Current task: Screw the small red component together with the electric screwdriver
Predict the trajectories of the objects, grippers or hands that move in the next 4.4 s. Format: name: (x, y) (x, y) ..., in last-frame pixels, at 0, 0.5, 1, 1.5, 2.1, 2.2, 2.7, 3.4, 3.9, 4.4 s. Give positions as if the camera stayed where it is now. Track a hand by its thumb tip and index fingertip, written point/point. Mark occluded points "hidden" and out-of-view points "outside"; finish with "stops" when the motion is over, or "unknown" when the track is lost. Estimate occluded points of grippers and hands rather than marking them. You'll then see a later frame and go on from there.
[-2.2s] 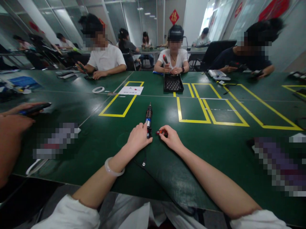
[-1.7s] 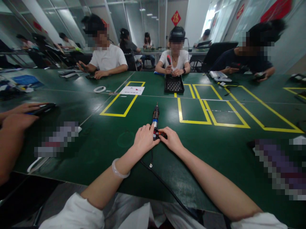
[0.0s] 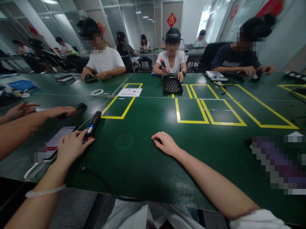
small red component: hidden hidden (120, 135) (155, 133) stops
left hand: (93, 137)/(87, 130) (92, 137)/(86, 139) (120, 132)/(120, 132) (154, 135)/(156, 129) (154, 137)/(155, 133) (154, 137)/(155, 133) (154, 136)/(155, 134) (153, 136)/(155, 134) (152, 135)/(154, 133) (119, 128)/(117, 122)
right hand: (156, 141)/(152, 141) (156, 141)/(152, 141) (155, 141)/(152, 141) (157, 137)/(155, 131) (156, 138)/(156, 134) stops

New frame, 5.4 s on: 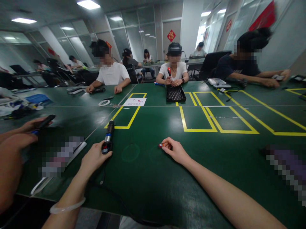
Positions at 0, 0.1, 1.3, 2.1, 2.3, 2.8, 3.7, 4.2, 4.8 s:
black and blue electric screwdriver: (113, 137) (114, 136) (160, 133) (155, 134) (144, 135) (103, 136) (101, 140) stops
small red component: (160, 146) (160, 145) (161, 145) (153, 147) (139, 149) (132, 146) (118, 140) (162, 147) (162, 149)

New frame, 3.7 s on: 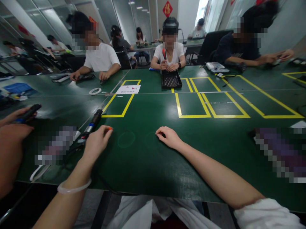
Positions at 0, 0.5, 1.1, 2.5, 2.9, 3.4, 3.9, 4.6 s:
small red component: (111, 128) (156, 133) stops
left hand: (112, 131)/(111, 130) (156, 134)/(160, 128) (155, 137)/(155, 133) (156, 136)/(156, 134) (155, 136)/(156, 134) (155, 135)/(156, 133) (156, 136)/(157, 131) (156, 135)/(156, 133)

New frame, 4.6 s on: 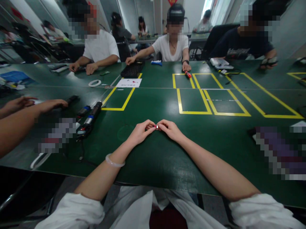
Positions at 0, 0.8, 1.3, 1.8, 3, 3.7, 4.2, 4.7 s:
black and blue electric screwdriver: (90, 119) (90, 119) (94, 117) (136, 113) (154, 114) (115, 119) (91, 117) (90, 120)
small red component: (157, 127) (156, 127) (155, 128) (155, 127) (155, 127) (113, 131) (90, 129) hidden
left hand: (156, 128)/(156, 127) (114, 123)/(108, 114) (97, 131)/(92, 127) (140, 128)/(134, 119) (157, 129)/(152, 118) (116, 132)/(110, 122) (94, 129)/(87, 126) (138, 119)/(139, 118)

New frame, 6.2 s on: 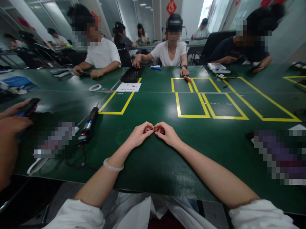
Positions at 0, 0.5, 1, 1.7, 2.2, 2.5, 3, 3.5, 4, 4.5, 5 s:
black and blue electric screwdriver: (89, 125) (89, 125) (89, 125) (89, 125) (88, 123) (88, 123) (92, 122) (128, 120) (150, 119) stops
left hand: (154, 131)/(154, 129) (155, 132)/(155, 130) (154, 132)/(155, 131) (130, 132)/(130, 127) unknown

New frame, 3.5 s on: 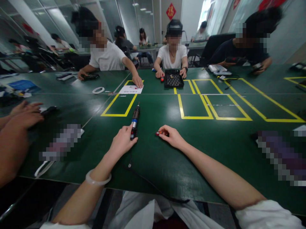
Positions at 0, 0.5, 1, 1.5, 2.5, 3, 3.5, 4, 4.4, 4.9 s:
black and blue electric screwdriver: (135, 122) (156, 121) (157, 121) (158, 120) (120, 124) (101, 124) stops
small red component: (157, 134) (160, 132) (159, 132) (158, 133) (116, 136) (97, 138) (97, 138) (130, 127) (161, 130) (161, 130)
left hand: (137, 137)/(134, 125) (158, 137)/(156, 125) (159, 136)/(157, 124) (159, 136)/(157, 124) (120, 136)/(114, 127) (100, 138)/(94, 131) (100, 138)/(94, 139) (131, 129)/(131, 128) (161, 131)/(163, 122) (160, 132)/(161, 130)

